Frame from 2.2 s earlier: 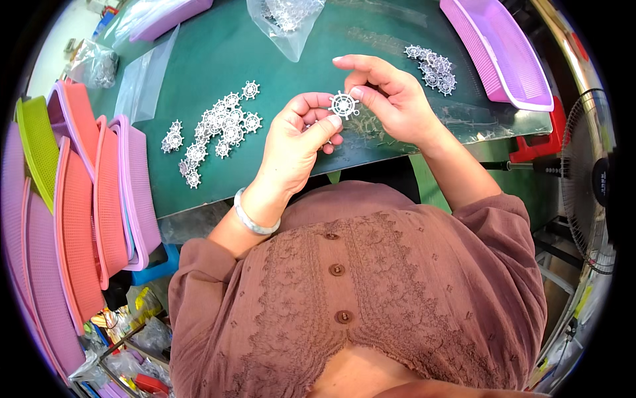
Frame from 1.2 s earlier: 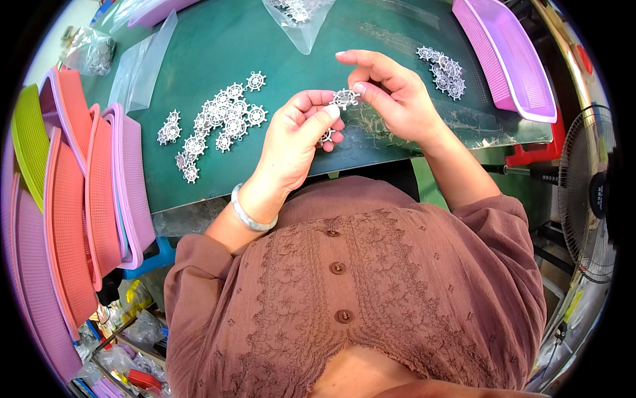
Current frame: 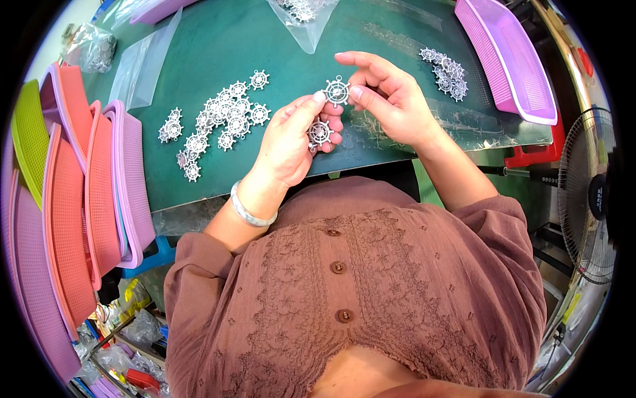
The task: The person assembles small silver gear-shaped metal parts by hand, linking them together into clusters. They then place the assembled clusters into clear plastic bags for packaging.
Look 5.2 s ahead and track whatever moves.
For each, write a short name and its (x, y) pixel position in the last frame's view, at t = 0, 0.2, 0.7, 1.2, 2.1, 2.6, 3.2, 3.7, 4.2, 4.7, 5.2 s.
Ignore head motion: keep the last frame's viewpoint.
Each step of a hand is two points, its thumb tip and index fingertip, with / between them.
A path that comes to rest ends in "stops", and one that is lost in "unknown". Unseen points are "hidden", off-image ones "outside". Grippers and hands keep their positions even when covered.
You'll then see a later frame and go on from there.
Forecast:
silver ship-wheel charm: (337, 92) (340, 90) (419, 61) (438, 58) hidden hidden hidden hidden hidden hidden hidden
silver ship-wheel charm: (319, 131) (321, 130) (319, 113) (315, 113) (310, 112) (309, 116) (309, 117) (302, 120) (286, 111) (280, 114) (267, 120)
silver ship-wheel charm: hidden (311, 137) (302, 131) (299, 130) (292, 133) (290, 139) (289, 140) (286, 140) (274, 135) (273, 137) (262, 144)
left hand: (317, 93)/(336, 111) (311, 95)/(334, 107) (297, 97)/(323, 89) (293, 98)/(319, 86) (268, 96)/(307, 79) (252, 99)/(298, 73) (238, 98)/(297, 70) (269, 120)/(292, 79) (264, 118)/(271, 76) (265, 126)/(266, 78) (256, 134)/(254, 88)

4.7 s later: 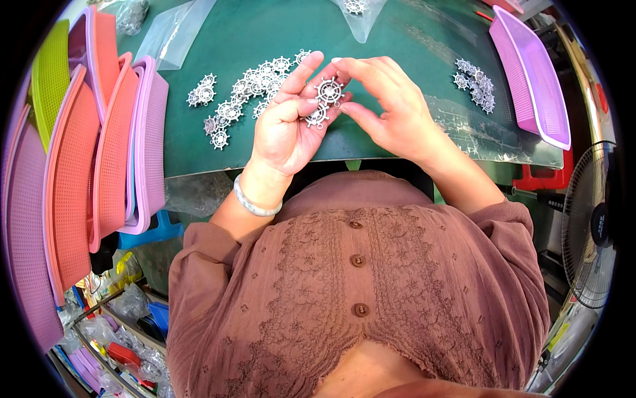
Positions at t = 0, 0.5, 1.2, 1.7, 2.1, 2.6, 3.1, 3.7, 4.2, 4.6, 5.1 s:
silver ship-wheel charm: (329, 92) (314, 95) (281, 91) (276, 93) (276, 95) (281, 106) (286, 117) (291, 118) (290, 116) stops
silver ship-wheel charm: (316, 113) (303, 119) (270, 120) (270, 122) (272, 124) (279, 104) (290, 98) (299, 95) stops
left hand: (312, 101)/(317, 56) (299, 108)/(303, 63) (268, 122)/(265, 64) (265, 130)/(263, 66) (268, 131)/(267, 69) (269, 107)/(274, 83) (282, 99)/(289, 92) (285, 97)/(296, 88) (283, 94)/(296, 87) stops
right hand: (350, 104)/(341, 67) (332, 105)/(309, 69) (298, 101)/(269, 68) (289, 115)/(273, 86) (288, 114)/(274, 87) (295, 94)/(286, 63) (305, 89)/(298, 58) (314, 87)/(308, 59) stops

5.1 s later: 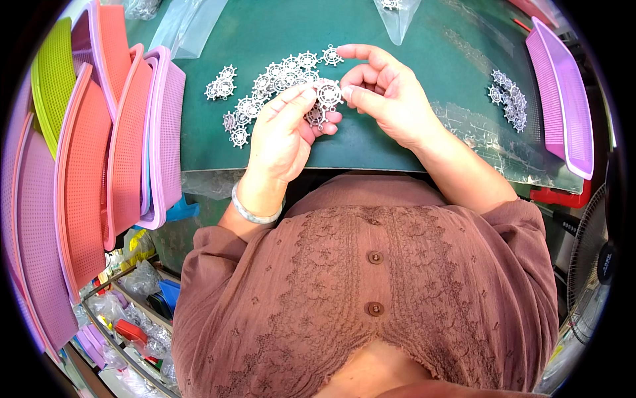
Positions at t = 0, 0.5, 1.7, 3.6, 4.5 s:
silver ship-wheel charm: (329, 95) (329, 95) (316, 135) (273, 198) (306, 90)
left hand: (308, 92)/(326, 85) (305, 96)/(322, 86) (311, 132)/(317, 133) (273, 192)/(278, 178) (306, 102)/(307, 70)
right hand: (346, 90)/(339, 57) (347, 91)/(341, 55) (340, 118)/(314, 84) (354, 136)/(333, 125) (349, 85)/(330, 62)

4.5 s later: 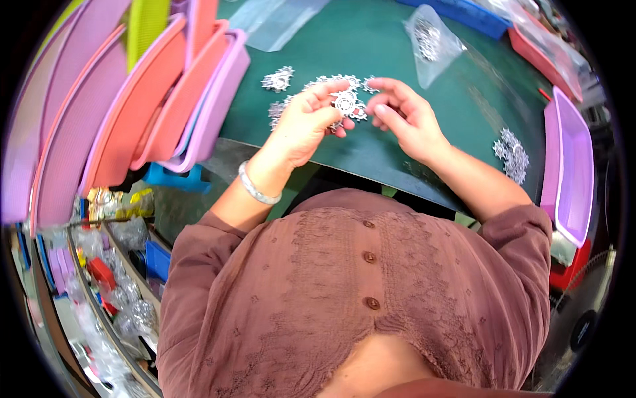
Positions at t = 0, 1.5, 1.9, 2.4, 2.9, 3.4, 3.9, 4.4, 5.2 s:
silver ship-wheel charm: hidden hidden hidden hidden hidden (346, 120) (345, 118) (344, 117) (355, 134)
silver ship-wheel charm: (345, 102) (366, 110) (366, 112) (367, 111) (367, 113) (368, 108) (370, 106) (370, 107) (365, 110)
left hand: (342, 111)/(351, 88) (356, 108)/(367, 97) (359, 111)/(366, 98) (360, 111)/(366, 101) (359, 110)/(366, 100) (335, 87)/(357, 94) (329, 86)/(355, 93) (325, 85)/(353, 92) (352, 129)/(365, 115)
right hand: (379, 108)/(369, 87) (381, 109)/(372, 91) (383, 112)/(370, 93) (383, 106)/(371, 94) (383, 107)/(369, 95) (384, 104)/(372, 90) (383, 105)/(372, 91) (383, 106)/(371, 93) (374, 130)/(363, 105)

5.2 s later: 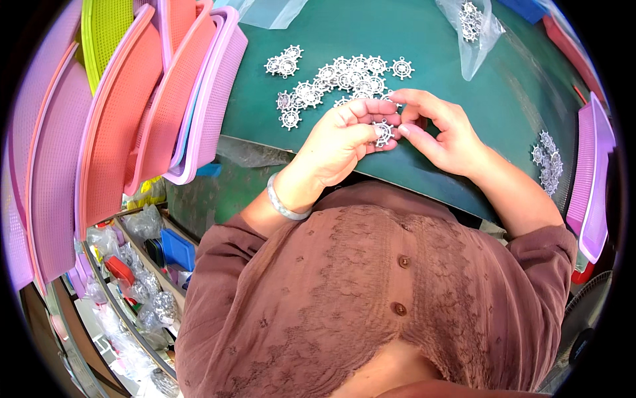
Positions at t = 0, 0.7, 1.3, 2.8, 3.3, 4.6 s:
silver ship-wheel charm: (383, 132) (253, 80) (283, 60) hidden hidden hidden
large pile of silver wheel charms: (343, 83) (343, 83) (343, 83) (312, 108) (348, 95) (348, 95)
clear plastic bag of charms: (472, 27) (472, 27) (472, 27) (472, 27) (472, 27) outside
left hand: (380, 127)/(394, 108) (262, 74)/(262, 58) (296, 58)/(292, 46) (305, 44)/(303, 37) (312, 46)/(307, 26) outside
right hand: (406, 129)/(394, 99) (410, 121)/(397, 102) (410, 122)/(395, 103) (345, 138)/(328, 100) (416, 147)/(413, 119) (525, 140)/(534, 131)

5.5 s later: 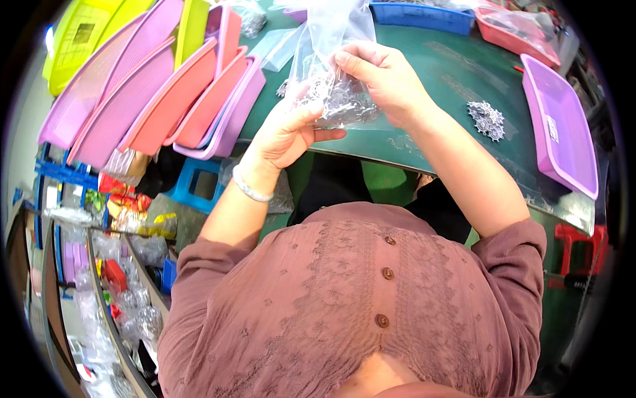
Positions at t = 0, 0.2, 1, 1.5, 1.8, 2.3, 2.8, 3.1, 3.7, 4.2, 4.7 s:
clear plastic bag of charms: (335, 78) (304, 81) (139, 242) (142, 233) (147, 228) (166, 237) (179, 236) (199, 219) (256, 115) (375, 63) (371, 70)
left hand: (318, 102)/(327, 79) (283, 113)/(293, 95) (161, 265)/(149, 251) (160, 246)/(153, 237) (168, 239)/(160, 232) (170, 251)/(171, 241) (182, 248)/(186, 237) (201, 237)/(209, 228) (214, 229)/(221, 219) (287, 144)/(266, 116) (323, 124)/(315, 100)
right hand: (338, 57)/(331, 64) (307, 53)/(296, 69) (163, 237)/(162, 233) (164, 220)/(168, 223) (177, 220)/(179, 220) (196, 214)/(196, 212) (225, 211)/(226, 207) (223, 215)/(216, 201) (274, 103)/(270, 107) (402, 66)/(398, 41) (326, 133)/(320, 94)

